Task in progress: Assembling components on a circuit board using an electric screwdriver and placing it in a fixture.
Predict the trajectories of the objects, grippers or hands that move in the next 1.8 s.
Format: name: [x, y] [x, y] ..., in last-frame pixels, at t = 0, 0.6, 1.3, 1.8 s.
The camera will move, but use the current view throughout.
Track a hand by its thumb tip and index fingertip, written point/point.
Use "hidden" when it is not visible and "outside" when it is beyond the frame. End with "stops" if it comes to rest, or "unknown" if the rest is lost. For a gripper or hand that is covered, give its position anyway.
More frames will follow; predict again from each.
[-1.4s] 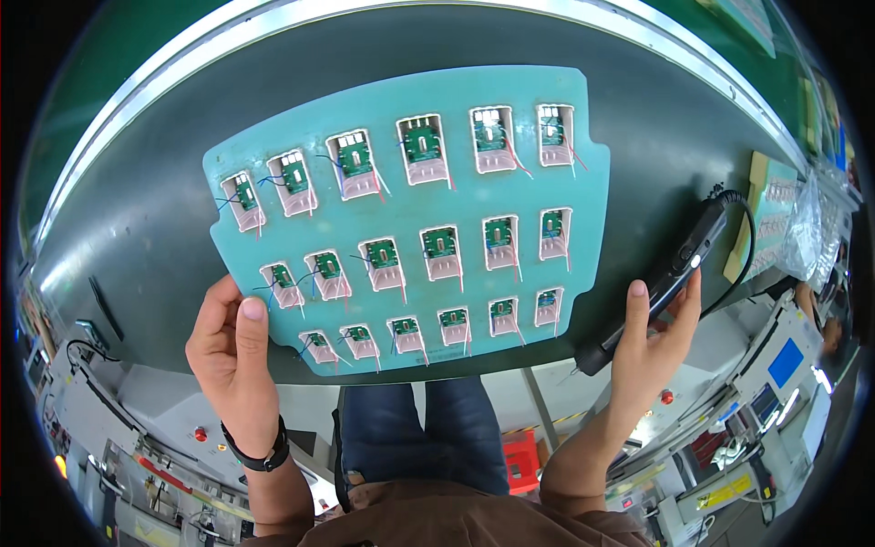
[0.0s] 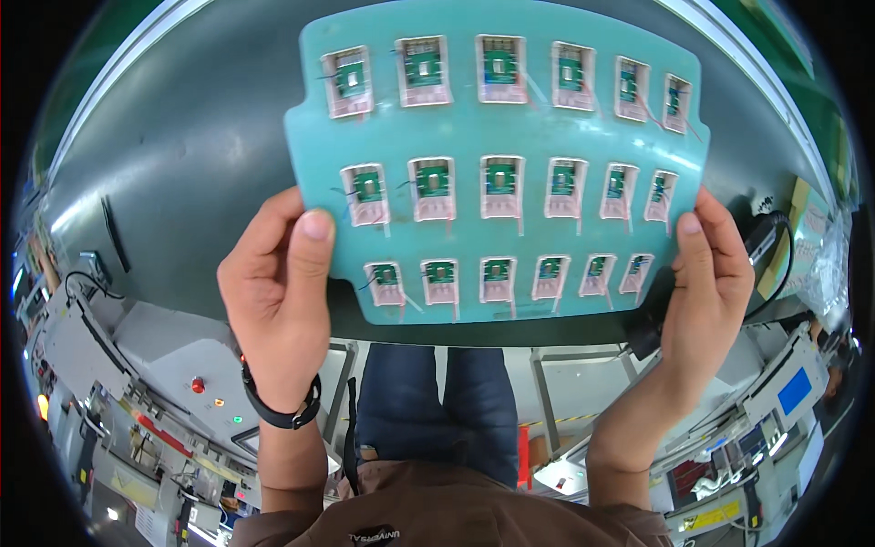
teal fixture tray with circuit boards: [500, 171] [512, 162] outside outside
left hand: [318, 215]/[329, 197] [337, 224]/[344, 175] [125, 40]/[147, 20] [113, 44]/[118, 35]
right hand: [687, 219]/[687, 183] [679, 212]/[673, 174] outside outside

